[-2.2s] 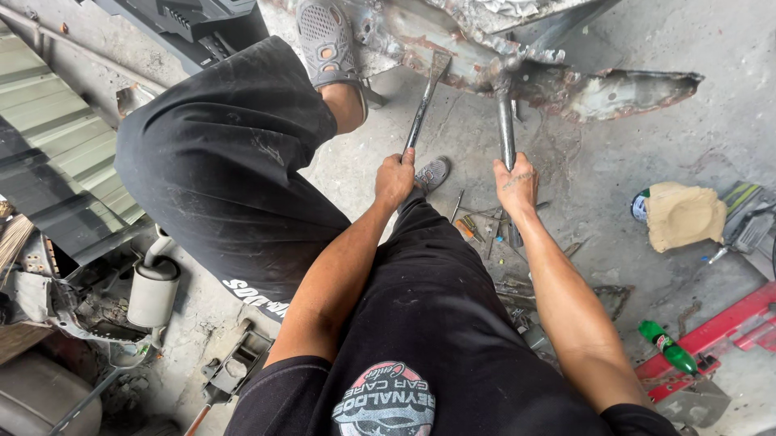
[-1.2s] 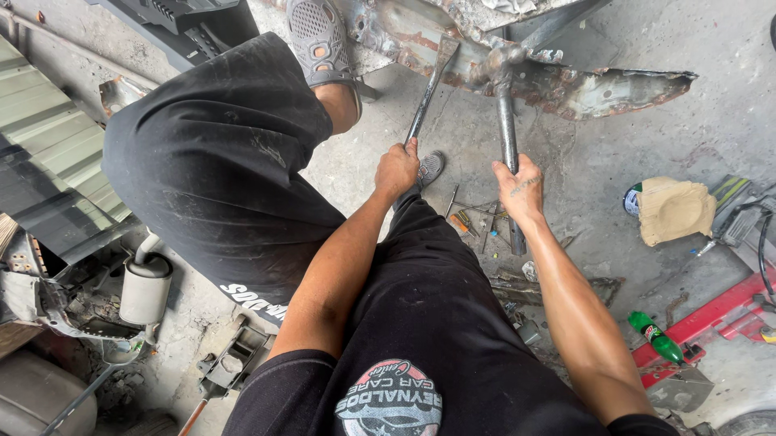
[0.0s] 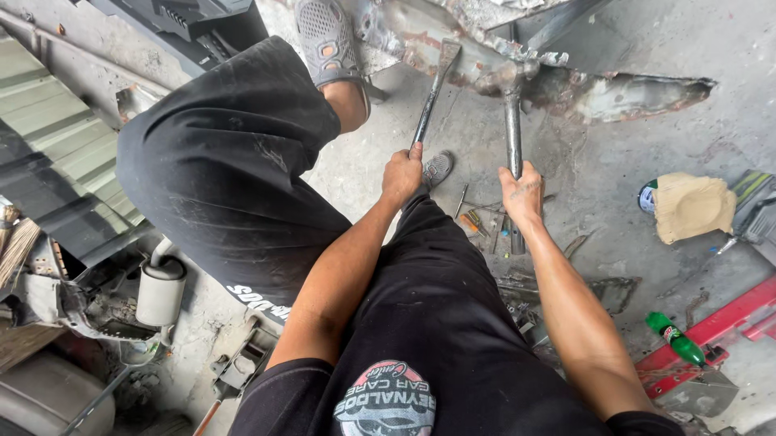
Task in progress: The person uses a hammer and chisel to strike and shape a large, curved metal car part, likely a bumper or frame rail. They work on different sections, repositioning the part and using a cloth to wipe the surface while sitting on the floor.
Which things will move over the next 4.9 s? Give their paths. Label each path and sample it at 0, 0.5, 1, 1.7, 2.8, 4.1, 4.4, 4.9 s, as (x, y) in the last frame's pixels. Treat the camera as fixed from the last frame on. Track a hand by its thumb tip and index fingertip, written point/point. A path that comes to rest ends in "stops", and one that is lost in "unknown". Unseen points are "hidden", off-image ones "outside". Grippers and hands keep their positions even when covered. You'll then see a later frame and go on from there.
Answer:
long curved rusty metal car part: (376, 27) (376, 27) (376, 27) (376, 27) outside (412, 85) (514, 98) (617, 96)
ball-peen hammer: (513, 133) (521, 135) (491, 121) (487, 133) (497, 160) (512, 252) (531, 275) (650, 263)
flat steel chisel: (428, 107) (417, 107) (443, 106) (454, 114) (459, 144) (500, 233) (521, 258) (632, 245)
white cloth rag: outside outside outside outside outside (366, 70) (507, 103) (641, 104)
left hand: (416, 143)/(415, 164) (413, 144)/(406, 164) (453, 153)/(449, 142) (378, 130)/(381, 121) outside (301, 69)/(293, 52) (408, 87)/(403, 71) (524, 111)/(518, 97)
right hand: (501, 167)/(513, 175) (507, 153)/(510, 161) (473, 135)/(474, 132) (466, 148)/(468, 140) (472, 190)/(472, 183) (496, 250)/(493, 253) (514, 273)/(509, 276) (626, 272)/(627, 271)

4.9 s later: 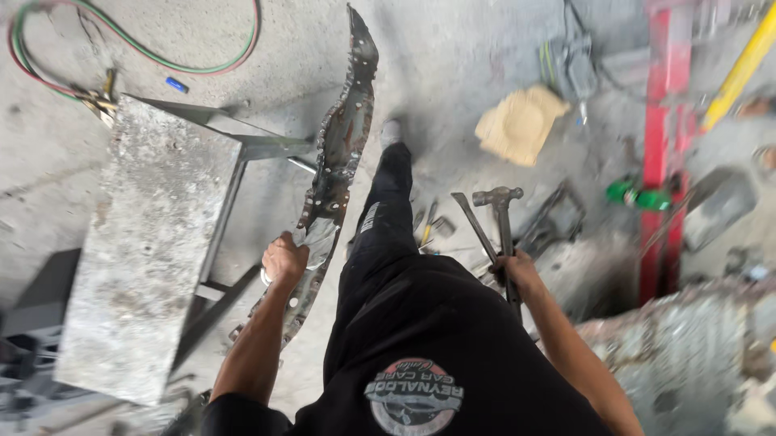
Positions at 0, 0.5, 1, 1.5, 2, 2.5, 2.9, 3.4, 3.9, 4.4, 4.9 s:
long curved rusty metal car part: (323, 212) (363, 147) (397, 146) (406, 169) (395, 144) stops
ball-peen hammer: (504, 236) (523, 82) (534, 25) (586, 28) (542, 60) (551, 26) (552, 49) (457, 95) (457, 83) (452, 89) (448, 94)
flat steel chisel: (480, 235) (496, 99) (518, 57) (589, 61) (549, 79) (566, 47) (558, 76) (453, 116) (454, 103) stops
white cloth rag: (309, 246) (336, 204) (384, 176) (393, 200) (506, 144) (593, 79) (589, 109) (460, 116) (473, 110) (441, 125) (414, 138)
left hand: (303, 249)/(291, 244) (358, 173)/(349, 168) (397, 161)/(390, 158) (401, 190)/(398, 188) (510, 153)/(501, 149) (615, 105)/(590, 88) (613, 133)/(588, 119) (474, 122)/(461, 116) (484, 120)/(474, 106) (473, 70)/(463, 64) (422, 144)/(415, 143)
right hand: (495, 260)/(497, 256) (536, 123)/(535, 113) (568, 35)/(557, 35) (654, 18)/(638, 15) (592, 45)/(581, 40) outside/(592, 5) (601, 34)/(588, 41) (478, 93)/(469, 92) (479, 80)/(471, 84) (445, 133)/(444, 133) (463, 100)/(467, 98)

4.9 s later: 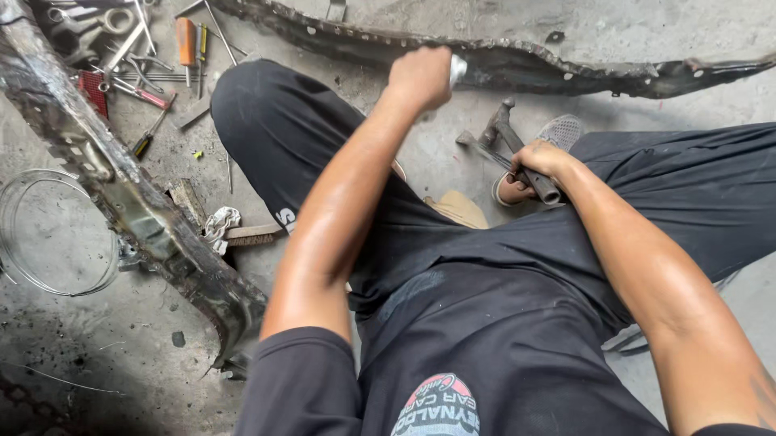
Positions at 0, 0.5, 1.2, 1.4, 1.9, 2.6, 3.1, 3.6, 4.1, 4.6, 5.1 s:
long curved rusty metal car part: (473, 61) (473, 61) (438, 50) (439, 51) (437, 44) (440, 41) (445, 45) outside (458, 2) outside (464, 1)
ball-peen hammer: (519, 148) (509, 151) (504, 145) (503, 144) (498, 150) (498, 149) (497, 151) (503, 149) (506, 144) (507, 139) (508, 136)
flat steel chisel: (492, 155) (489, 155) (485, 150) (482, 144) (477, 149) (478, 150) (478, 149) (483, 147) (486, 141) (487, 133) (493, 132)
white cloth rag: (456, 70) (430, 146) (429, 157) stops
left hand: (442, 88)/(445, 77) (453, 162)/(452, 150) (364, 40)/(342, 47) (347, 40)/(334, 54) outside/(311, 14) outside/(319, 33) outside/(333, 16) outside (338, 1)/(342, 15) outside/(353, 8) (347, 7)/(354, 23)
right hand: (503, 175)/(503, 185) (500, 169)/(494, 184) (497, 161)/(495, 168) (498, 160)/(495, 163) (500, 169)/(496, 167) (502, 168)/(497, 166) (499, 171)/(497, 168) (501, 169)/(502, 166) (504, 164)/(506, 161) (508, 159)/(511, 157) (510, 157)/(512, 157)

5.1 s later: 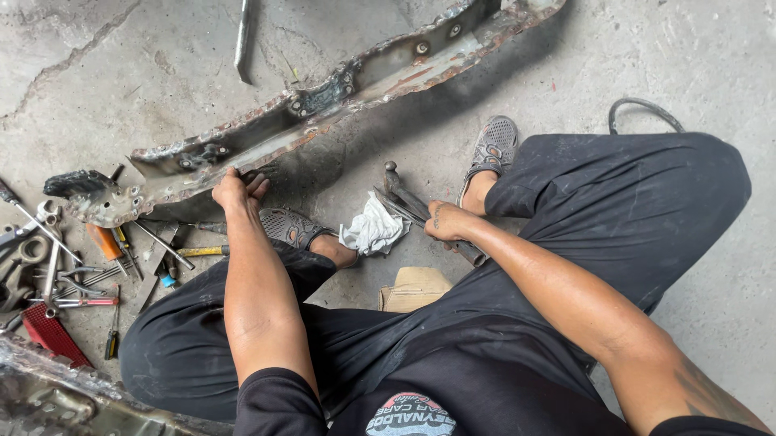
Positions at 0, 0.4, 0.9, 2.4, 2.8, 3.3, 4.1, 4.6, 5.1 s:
ball-peen hammer: (420, 210) (422, 210) (421, 211) (438, 214) stops
flat steel chisel: (405, 212) (406, 213) (406, 215) (379, 203) (376, 197) (379, 201) (379, 201) (413, 219) (414, 219)
left hand: (227, 159)/(242, 165) (239, 172)/(251, 168) (258, 173)/(266, 175) (412, 244)/(410, 237) (402, 226)/(400, 221) (406, 233)/(403, 224) (400, 232)/(399, 227) (395, 238)/(395, 231) (397, 246)/(393, 230)
right hand: (429, 230)/(433, 224) (429, 228)/(434, 223) (430, 227)/(436, 225) (440, 229)/(445, 233) stops

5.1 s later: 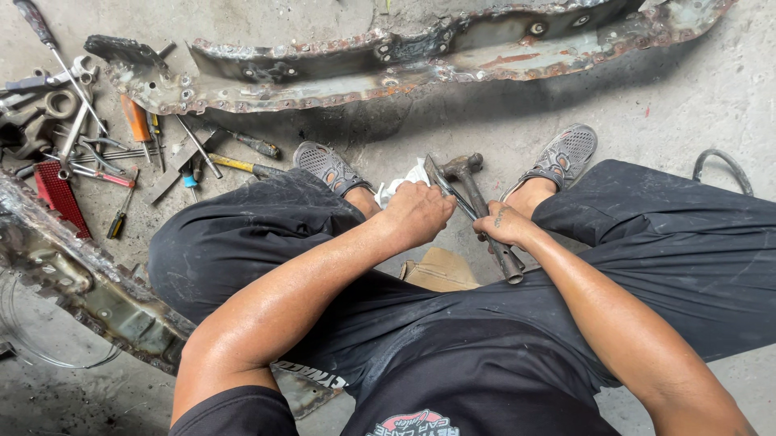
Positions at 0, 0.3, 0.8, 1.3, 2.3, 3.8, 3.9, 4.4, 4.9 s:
ball-peen hammer: (480, 207) (481, 207) (480, 207) (481, 207) (482, 204) (491, 175) (491, 175) (484, 177) (505, 170)
flat steel chisel: (458, 201) (460, 202) (461, 203) (461, 203) (461, 201) (471, 164) (470, 165) (460, 171) (459, 179)
left hand: (438, 224)/(440, 206) (440, 225)/(440, 205) (439, 223)/(438, 205) (435, 216)/(429, 205) (432, 210)/(428, 202) (430, 199)/(428, 192) stops
right hand: (478, 227)/(485, 223) (478, 227)/(485, 222) (478, 228)/(484, 221) (478, 227)/(485, 222) (474, 220)/(476, 217) (477, 204)/(497, 184) (476, 205)/(497, 183) (469, 203)/(492, 183) (490, 185)/(494, 182)

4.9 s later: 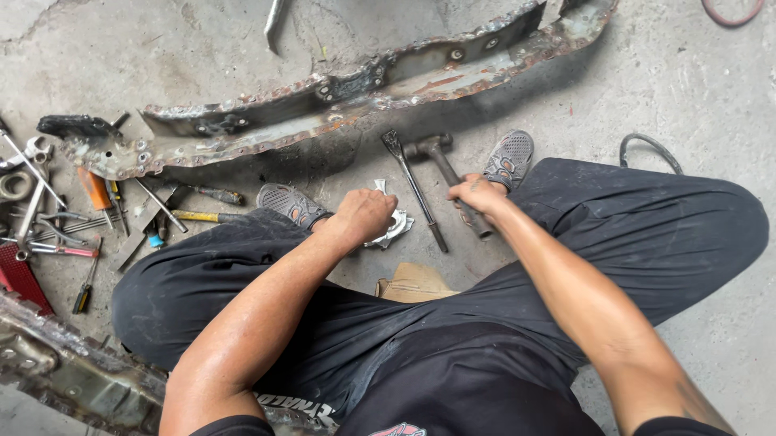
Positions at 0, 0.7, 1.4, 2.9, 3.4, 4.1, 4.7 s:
long curved rusty metal car part: (354, 93) (352, 94) (364, 112) (370, 138) (372, 141) (374, 153) (375, 148)
ball-peen hammer: (452, 179) (458, 177) (459, 177) (457, 186) (464, 192) (465, 200) (468, 194)
left hand: (392, 216)/(385, 208) (178, 91)/(151, 96) (161, 102)/(137, 111) (165, 128)/(143, 124) (172, 139)/(163, 126) (149, 138)/(173, 139) (126, 142)/(166, 150)
right hand: (441, 195)/(445, 192) (464, 192)/(464, 171) (458, 189)/(461, 169) (456, 197)/(461, 179) (455, 197)/(461, 172) (456, 205)/(464, 185) (455, 200)/(464, 208)

